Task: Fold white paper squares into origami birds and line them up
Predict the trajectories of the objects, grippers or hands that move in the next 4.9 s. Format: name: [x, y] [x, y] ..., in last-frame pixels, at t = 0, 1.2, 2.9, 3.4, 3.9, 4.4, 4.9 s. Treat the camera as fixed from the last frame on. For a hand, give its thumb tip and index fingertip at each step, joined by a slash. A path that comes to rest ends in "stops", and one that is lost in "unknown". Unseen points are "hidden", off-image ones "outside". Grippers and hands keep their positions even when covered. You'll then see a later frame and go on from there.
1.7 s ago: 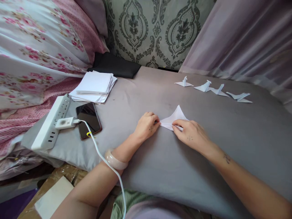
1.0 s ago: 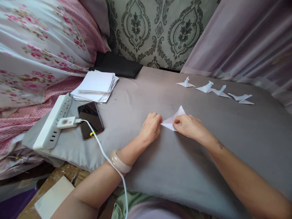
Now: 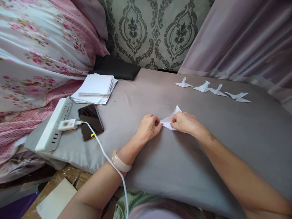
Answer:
white folded origami paper: [170, 120] [182, 119] [181, 120] [179, 122] [179, 134] [178, 151] [177, 154]
white power strip: [54, 125] [54, 125] [54, 125] [54, 125] [54, 125] [38, 134] [59, 129]
white charger with cable: [68, 125] [68, 125] [68, 125] [68, 125] [66, 125] [48, 135] [61, 135]
left hand: [162, 124]/[160, 124] [176, 112]/[172, 108] [168, 110]/[170, 107] [162, 110]/[166, 107] unknown
right hand: [175, 124]/[174, 127] [189, 114]/[185, 115] [123, 196]/[106, 208] outside [72, 129]/[74, 125] [42, 144]/[55, 133] [57, 142]/[67, 137]

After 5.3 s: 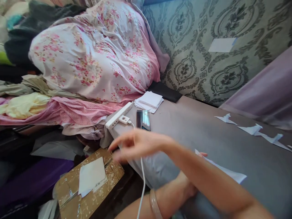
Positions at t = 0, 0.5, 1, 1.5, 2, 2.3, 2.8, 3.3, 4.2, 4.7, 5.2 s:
white folded origami paper: [226, 171] [223, 172] [247, 157] [238, 162] [250, 169] [254, 172] [249, 169] [241, 160] [247, 173] [248, 174] [255, 173]
left hand: [200, 153]/[205, 155] [205, 149]/[208, 149] [236, 137]/[237, 140] [237, 148]/[230, 146] [248, 160]/[250, 162] [254, 164]/[256, 167] [245, 155]/[244, 158] [232, 142]/[229, 144] [255, 166]/[255, 169] [256, 167]/[257, 171] [259, 171]/[260, 171]

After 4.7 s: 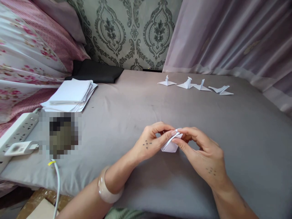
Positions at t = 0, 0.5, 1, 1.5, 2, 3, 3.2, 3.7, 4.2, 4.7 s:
white folded origami paper: [172, 143] [176, 140] [159, 125] [166, 134] [173, 138] [173, 121] [175, 122] [182, 125] [183, 127] [185, 129]
left hand: [176, 133]/[179, 135] [178, 137]/[182, 133] [156, 112]/[162, 112] [168, 122]/[175, 125] [175, 128]/[178, 129] [166, 120]/[165, 123] [168, 123]/[166, 124] [179, 140]/[177, 131] [177, 141]/[181, 127] [176, 141]/[184, 135]
right hand: [177, 139]/[177, 134] [185, 136]/[184, 129] [180, 141]/[177, 131] [180, 143]/[175, 136] [179, 138]/[184, 124] [191, 129]/[187, 123] [186, 134]/[184, 127] [184, 134]/[182, 134] [187, 136]/[185, 134] [189, 136]/[187, 135]

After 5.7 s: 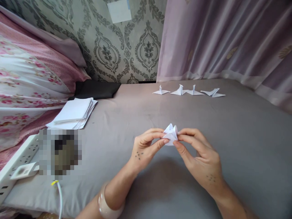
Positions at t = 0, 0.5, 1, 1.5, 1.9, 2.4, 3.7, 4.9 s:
white folded origami paper: [170, 134] [169, 135] [172, 142] [172, 137] [168, 138] [163, 136] [171, 141] [167, 141]
left hand: [168, 143]/[170, 139] [163, 139]/[164, 136] [167, 143]/[168, 139] [174, 151]/[172, 138] [170, 143]/[167, 139] [166, 135]/[161, 136] [172, 147]/[177, 142] [170, 143]/[171, 140]
right hand: [176, 143]/[175, 141] [176, 143]/[173, 142] [176, 144]/[171, 146] [176, 141]/[174, 145] [173, 143]/[172, 143] [169, 140]/[166, 141] [177, 143]/[175, 146] [174, 144]/[174, 142]

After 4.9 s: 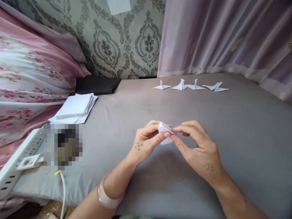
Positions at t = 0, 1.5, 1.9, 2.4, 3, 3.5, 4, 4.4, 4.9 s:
white folded origami paper: [166, 133] [173, 154] [172, 160] [172, 158] [173, 157] [177, 155] [174, 149] [169, 129] [162, 128]
left hand: [169, 134]/[171, 132] [169, 144]/[168, 142] [171, 148]/[170, 146] [170, 147]/[172, 146] [172, 146]/[171, 145] [174, 142]/[174, 140] [173, 138]/[172, 142] [166, 138]/[168, 133] [165, 137]/[168, 133]
right hand: [174, 136]/[173, 133] [176, 143]/[174, 146] [176, 146]/[176, 151] [175, 144]/[175, 150] [174, 145]/[175, 148] [173, 141]/[171, 135] [174, 136]/[172, 136] [175, 136]/[173, 126] [177, 136]/[171, 133]

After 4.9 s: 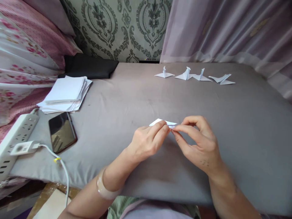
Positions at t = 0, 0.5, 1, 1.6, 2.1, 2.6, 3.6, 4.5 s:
white folded origami paper: [163, 123] [160, 122] [161, 123] [170, 125] [170, 130] [172, 132] [162, 130] [173, 128]
left hand: [166, 133]/[169, 128] [165, 131]/[167, 129] [165, 131]/[169, 129] [167, 129]/[168, 128] [168, 125]/[166, 127] [172, 128]/[168, 128] [160, 116]/[160, 119] [173, 132]/[174, 130]
right hand: [178, 132]/[174, 129] [176, 129]/[175, 128] [176, 130]/[173, 128] [180, 128]/[178, 125] [175, 131]/[177, 131] [176, 130]/[177, 129] [164, 129]/[163, 128] [180, 131]/[185, 129]

